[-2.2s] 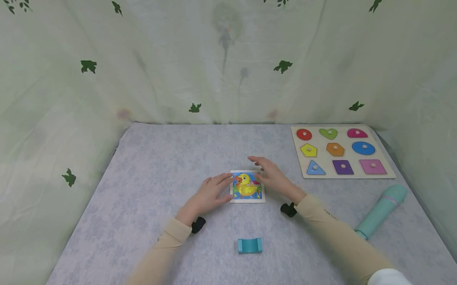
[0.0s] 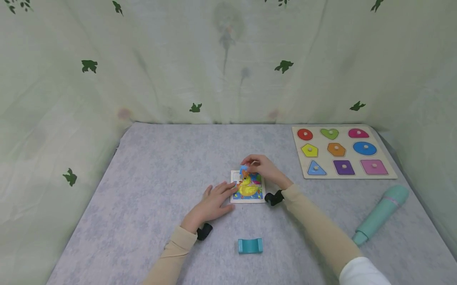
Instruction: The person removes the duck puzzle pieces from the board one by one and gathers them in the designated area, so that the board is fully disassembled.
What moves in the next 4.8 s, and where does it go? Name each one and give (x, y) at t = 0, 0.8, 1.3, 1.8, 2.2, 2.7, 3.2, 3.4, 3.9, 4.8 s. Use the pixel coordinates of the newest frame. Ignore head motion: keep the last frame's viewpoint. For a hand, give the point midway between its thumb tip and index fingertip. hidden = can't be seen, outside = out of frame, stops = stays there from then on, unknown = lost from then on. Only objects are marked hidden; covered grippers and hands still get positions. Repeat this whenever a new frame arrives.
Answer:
blue puzzle piece with duck beak: (244, 170) (269, 172) (269, 172) hidden hidden hidden hidden hidden (269, 173) (269, 173)
puzzle piece with duck head: (248, 179) (248, 179) (248, 179) (248, 179) (246, 177) (246, 177) (247, 176) (247, 175) (275, 170) (278, 173)
right hand: (238, 167) (261, 169) (260, 168) (241, 175) (239, 179) (241, 179) (240, 174) (240, 173) (267, 165) (273, 170)

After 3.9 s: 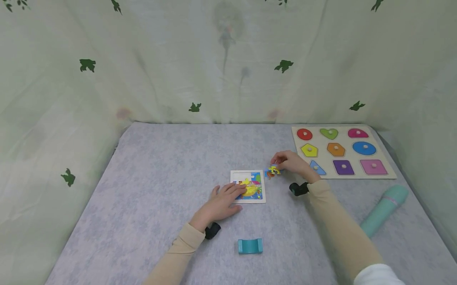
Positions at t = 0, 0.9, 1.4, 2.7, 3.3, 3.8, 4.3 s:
blue and green corner puzzle piece: (256, 177) (256, 177) (256, 177) (256, 175) (288, 171) (292, 174) (290, 174)
right hand: (267, 165) (273, 170) (255, 173) (248, 173) (279, 166) (285, 170) (281, 168)

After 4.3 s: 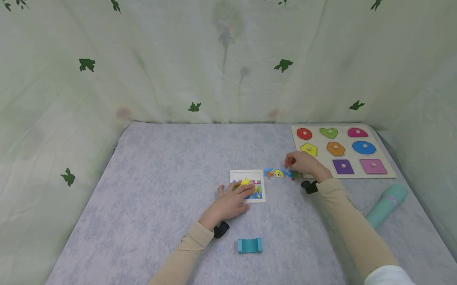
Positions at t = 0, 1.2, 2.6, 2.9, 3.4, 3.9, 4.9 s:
puzzle piece with duck tail and pink patch: (258, 184) (256, 183) (293, 185) stops
yellow duck body puzzle piece: (247, 182) (247, 182) (247, 182) (247, 182) (247, 182) (246, 186) (259, 182)
right hand: (281, 167) (250, 182) (286, 182) (285, 182) (267, 181) (243, 184) (252, 176)

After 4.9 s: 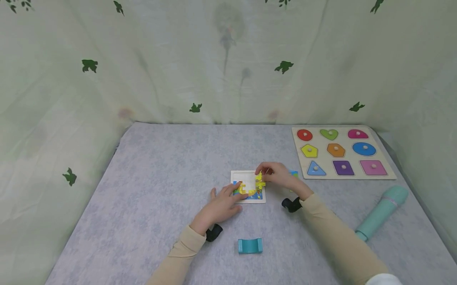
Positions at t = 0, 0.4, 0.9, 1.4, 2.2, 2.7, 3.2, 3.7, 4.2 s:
yellow duck body puzzle piece: (260, 182) (280, 182) (280, 185) stops
blue and yellow duck chest puzzle piece: (239, 186) (239, 186) (239, 186) (239, 186) (238, 186) (239, 184) (258, 180) (270, 183) (270, 183)
right hand: (252, 176) (274, 177) (274, 180) (266, 179) (236, 185) (232, 182) (252, 176) (264, 179) (263, 179)

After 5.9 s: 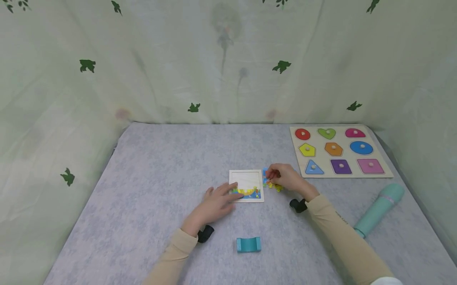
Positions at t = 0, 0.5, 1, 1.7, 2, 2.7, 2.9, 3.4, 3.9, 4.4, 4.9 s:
blue corner puzzle piece with yellow edge: (256, 194) (256, 194) (256, 194) (255, 194) (255, 193) (287, 196) (295, 199) stops
right hand: (262, 180) (261, 181) (262, 180) (248, 192) (249, 191) (280, 189) (287, 193) (286, 194) (286, 194) (256, 190) (242, 192)

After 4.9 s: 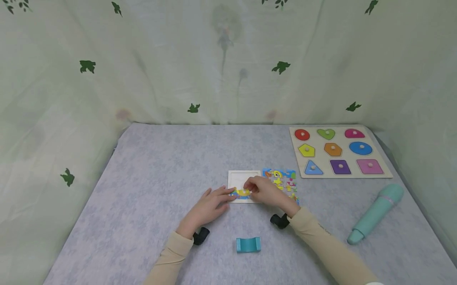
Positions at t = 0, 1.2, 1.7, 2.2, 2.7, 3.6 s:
yellow and blue duck belly puzzle piece: (244, 194) (277, 196) (280, 199) stops
right hand: (241, 192) (271, 192) (274, 195) (273, 197) (244, 192) (231, 190)

